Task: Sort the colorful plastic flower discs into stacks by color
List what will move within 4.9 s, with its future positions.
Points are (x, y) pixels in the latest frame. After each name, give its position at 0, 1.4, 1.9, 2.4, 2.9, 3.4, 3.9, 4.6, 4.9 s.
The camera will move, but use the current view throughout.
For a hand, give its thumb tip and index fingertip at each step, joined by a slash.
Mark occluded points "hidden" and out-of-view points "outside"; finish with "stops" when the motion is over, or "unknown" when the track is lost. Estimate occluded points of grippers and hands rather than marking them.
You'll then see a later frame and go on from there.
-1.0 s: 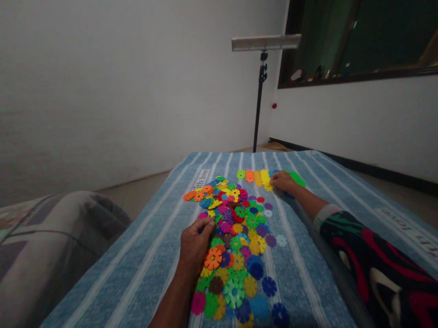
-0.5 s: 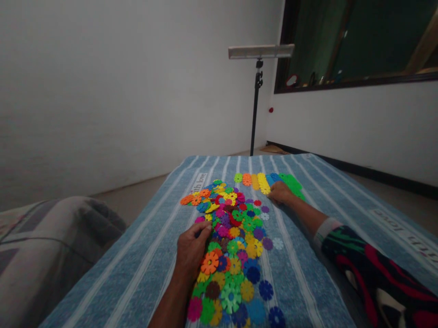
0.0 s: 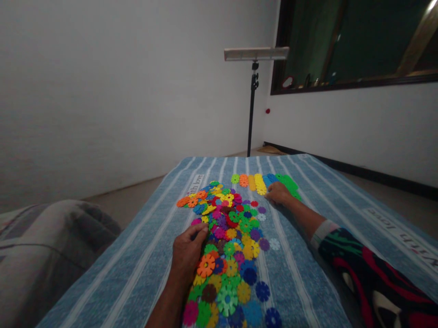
dark blue flower disc: (248, 272) (248, 272) (248, 272) (248, 272) (248, 272) (248, 272) (248, 272) (248, 272) (262, 260)
right hand: (268, 197)/(268, 199) (287, 175)/(285, 176) unknown

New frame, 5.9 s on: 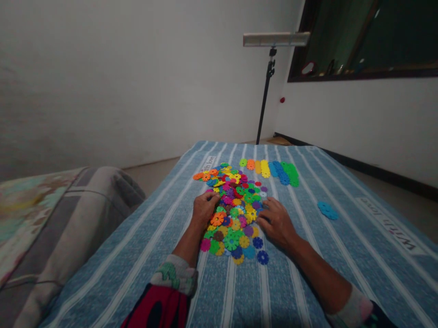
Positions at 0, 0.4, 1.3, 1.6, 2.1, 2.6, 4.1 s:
yellow flower disc: (250, 214) (251, 214) (264, 195) (267, 174) stops
right hand: (258, 220)/(256, 220) (253, 217)/(251, 215) (269, 193)/(266, 199) (271, 172)/(270, 177) (269, 173)/(268, 175) (260, 194)/(260, 199) (242, 228)/(242, 226)

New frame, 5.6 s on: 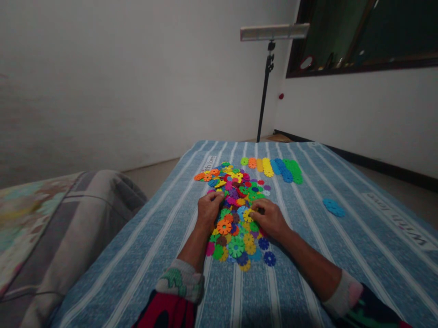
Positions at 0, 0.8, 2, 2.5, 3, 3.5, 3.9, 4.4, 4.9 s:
yellow flower disc: (248, 215) (268, 171) stops
right hand: (252, 213)/(252, 214) (274, 169)/(271, 171) (250, 218)/(247, 215) (254, 211)/(253, 211) (251, 214)/(252, 210) (257, 210)/(254, 210) (257, 209)/(255, 210) (256, 209)/(254, 212) (246, 215)/(242, 206)

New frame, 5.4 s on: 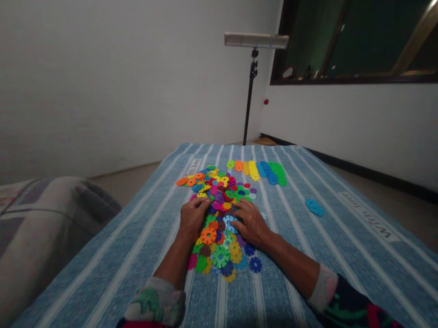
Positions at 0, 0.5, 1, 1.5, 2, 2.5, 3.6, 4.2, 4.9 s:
light blue flower disc: hidden hidden hidden hidden (247, 224) (247, 222) (310, 203) (304, 202) (308, 208)
right hand: (231, 223)/(229, 219) (226, 228)/(223, 218) (226, 236)/(223, 219) (234, 227)/(236, 225) (244, 229)/(243, 217) (245, 221)/(245, 223) (310, 201)/(307, 200) (300, 203)/(297, 201) (303, 208)/(300, 203)

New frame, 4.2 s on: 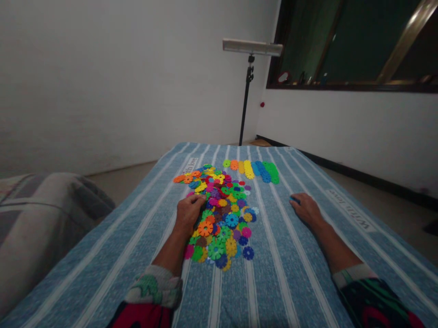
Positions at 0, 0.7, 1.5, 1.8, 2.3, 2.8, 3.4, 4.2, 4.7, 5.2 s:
light blue flower disc: (232, 220) (232, 220) (230, 221) (246, 208) (295, 202) stops
dark blue flower disc: (250, 214) (250, 214) (250, 214) (250, 214) (250, 214) (250, 214) (251, 216) (257, 205) (270, 188) (268, 180)
right hand: (291, 200)/(289, 198) (294, 205)/(292, 200) (230, 229)/(230, 219) (244, 212)/(245, 205) (295, 205)/(299, 207) (263, 209)/(261, 205) (249, 220)/(249, 215) (260, 202)/(257, 204) (273, 186)/(269, 187) (269, 177)/(267, 176)

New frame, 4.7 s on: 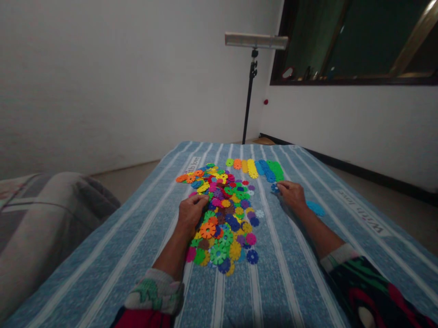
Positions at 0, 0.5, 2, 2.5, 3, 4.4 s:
dark blue flower disc: (275, 188) (273, 179) (270, 177) (271, 178) (271, 178) (271, 184)
right hand: (277, 185)/(274, 187) (273, 176)/(272, 175) (266, 179)/(271, 176) (259, 190)/(257, 187) (241, 209)/(246, 207) (269, 189)/(273, 190)

